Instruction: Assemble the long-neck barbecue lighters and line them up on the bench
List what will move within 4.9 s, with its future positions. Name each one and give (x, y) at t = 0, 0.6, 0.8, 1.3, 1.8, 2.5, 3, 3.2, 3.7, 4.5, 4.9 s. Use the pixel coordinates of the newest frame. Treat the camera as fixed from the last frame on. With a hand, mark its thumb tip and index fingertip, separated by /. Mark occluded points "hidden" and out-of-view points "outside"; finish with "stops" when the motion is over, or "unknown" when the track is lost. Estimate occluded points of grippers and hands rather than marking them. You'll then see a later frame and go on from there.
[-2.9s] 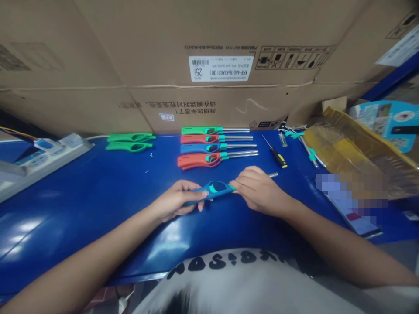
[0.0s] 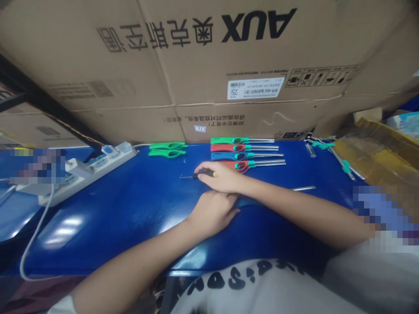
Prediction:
blue long-neck lighter: (247, 200) (257, 196) (268, 194) (273, 200) (272, 199) (269, 199) (273, 198) (274, 198) (274, 198) (279, 197) (269, 201)
black and yellow screwdriver: (202, 174) (228, 157) (264, 155) (291, 158) (275, 169) (272, 170) (289, 161) (298, 156) (287, 168) (283, 176) (286, 181)
tiny silver screw: (181, 177) (201, 154) (234, 150) (259, 168) (254, 187) (250, 195) hidden hidden hidden hidden hidden
left hand: (235, 209)/(236, 198) (241, 204)/(243, 193) (247, 205)/(248, 192) (252, 214)/(252, 197) (249, 206)/(250, 191) (248, 197)/(250, 197) (251, 202)/(248, 202) (253, 204)/(249, 204) (253, 205)/(250, 205) (254, 208)/(251, 208) (256, 216)/(255, 216)
right hand: (199, 176)/(195, 175) (231, 157)/(226, 156) (268, 152)/(261, 150) (296, 142)/(295, 148) (274, 154)/(275, 159) (272, 161)/(274, 161) (294, 149)/(296, 138) (305, 146)/(314, 132) (283, 166)/(297, 143) (271, 190)/(264, 158) (270, 190)/(260, 158)

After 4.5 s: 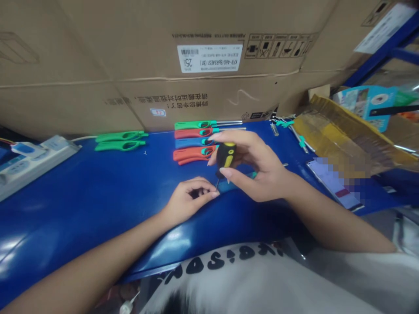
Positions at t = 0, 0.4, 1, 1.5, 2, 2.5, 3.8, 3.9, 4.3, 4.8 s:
blue long-neck lighter: (242, 179) (233, 185) (233, 185) (233, 185) (230, 186) (227, 188) (239, 183) (239, 183) (238, 183) (229, 186)
black and yellow screwdriver: (224, 160) (223, 162) (233, 157) (233, 159) (229, 163) (225, 168) (218, 173) (217, 173) (222, 171) (222, 168)
left hand: (219, 195)/(218, 194) (221, 202)/(220, 202) (217, 203)/(220, 182) (214, 192)/(215, 187) (217, 200)/(219, 184) (217, 200)/(221, 185) (216, 200)/(220, 187) (216, 200)/(220, 188) (216, 200)/(220, 188) (216, 200)/(217, 190)
right hand: (223, 176)/(214, 141) (222, 176)/(207, 140) (226, 166)/(235, 134) (229, 166)/(237, 135) (225, 172)/(228, 142) (223, 175)/(222, 149) (222, 182)/(208, 161) (221, 181)/(206, 162) (218, 182)/(207, 161) (222, 173)/(211, 150)

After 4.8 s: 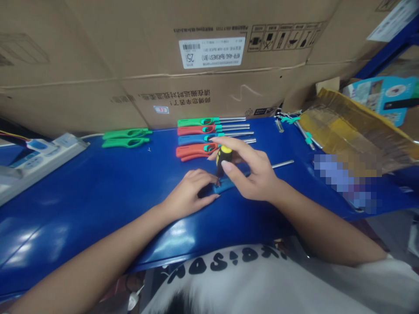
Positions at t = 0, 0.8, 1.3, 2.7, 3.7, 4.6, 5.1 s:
black and yellow screwdriver: (223, 162) (229, 172) (224, 161) (228, 171) (228, 166) (221, 164) (226, 174)
right hand: (223, 167)/(211, 144) (216, 181)/(211, 160) (231, 162)/(209, 138) (218, 177)/(209, 155) (218, 176)/(211, 159) (232, 162)/(208, 147) (217, 181)/(207, 164)

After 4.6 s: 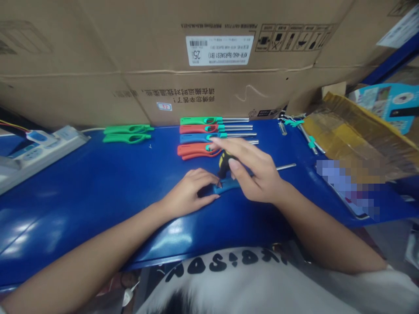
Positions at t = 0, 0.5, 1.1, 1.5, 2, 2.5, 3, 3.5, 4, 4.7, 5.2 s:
black and yellow screwdriver: (224, 165) (229, 175) (223, 170) (225, 169) (223, 170) (223, 166) (224, 169) (223, 166) (225, 171) (221, 172) (221, 170)
right hand: (235, 163)/(212, 147) (219, 181)/(210, 163) (230, 168)/(210, 155) (221, 178)/(210, 160) (232, 170)/(212, 153) (226, 168)/(209, 152) (227, 171)/(213, 152) (233, 167)/(210, 148) (220, 180)/(212, 165) (223, 172)/(206, 166) (227, 170)/(208, 160)

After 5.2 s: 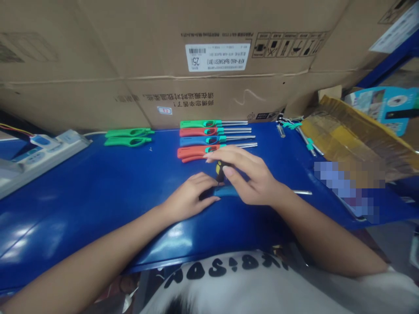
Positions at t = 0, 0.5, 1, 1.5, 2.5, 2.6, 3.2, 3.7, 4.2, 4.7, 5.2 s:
blue long-neck lighter: (232, 191) (238, 190) (232, 185) (228, 182) (228, 185) (230, 188) (205, 120) stops
black and yellow screwdriver: (220, 172) (212, 188) (216, 185) (213, 184) (303, 121) (294, 128) (273, 141) (274, 142) (273, 145) (276, 142) (279, 144)
left hand: (220, 199)/(225, 188) (220, 197)/(222, 186) (219, 195)/(222, 186) (221, 195)/(222, 183) (207, 196)/(212, 186) (207, 194)/(214, 186) (187, 123)/(191, 119) (189, 124)/(193, 120) (183, 118)/(187, 114) (126, 148)/(131, 141) (127, 144)/(127, 147)
right hand: (225, 172)/(206, 162) (216, 186)/(200, 186) (211, 184)/(201, 176) (207, 185)/(196, 177) (290, 118)/(293, 120) (284, 125)/(287, 127) (272, 146)/(267, 143) (271, 147)/(266, 144) (271, 147)/(265, 144) (271, 143)/(269, 140) (257, 146)/(255, 150)

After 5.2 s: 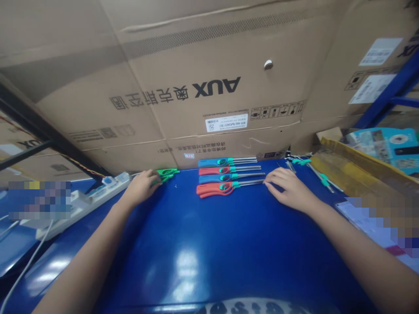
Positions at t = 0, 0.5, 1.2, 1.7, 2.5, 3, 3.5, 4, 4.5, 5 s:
green lighter shell, top half: (161, 178) (233, 221) (237, 211) (239, 208) (235, 206) (236, 206) (232, 207) stops
green lighter shell, bottom half: hidden hidden (236, 215) (238, 213) (241, 226) (241, 226) (237, 223) stops
left hand: (161, 183)/(160, 185) (229, 232)/(228, 232) (224, 220)/(228, 207) (223, 220)/(225, 203) (223, 216)/(225, 205) (227, 223)/(230, 216) (221, 216)/(225, 214) (229, 231)/(234, 221) stops
right hand: (266, 184)/(265, 187) (240, 238)/(236, 228) (255, 219)/(256, 216) (254, 215)/(254, 214) (250, 217)/(259, 217) (251, 214)/(249, 210) (247, 216)/(245, 214) (297, 164)/(298, 161) (308, 173)/(314, 170) (307, 180)/(310, 175)

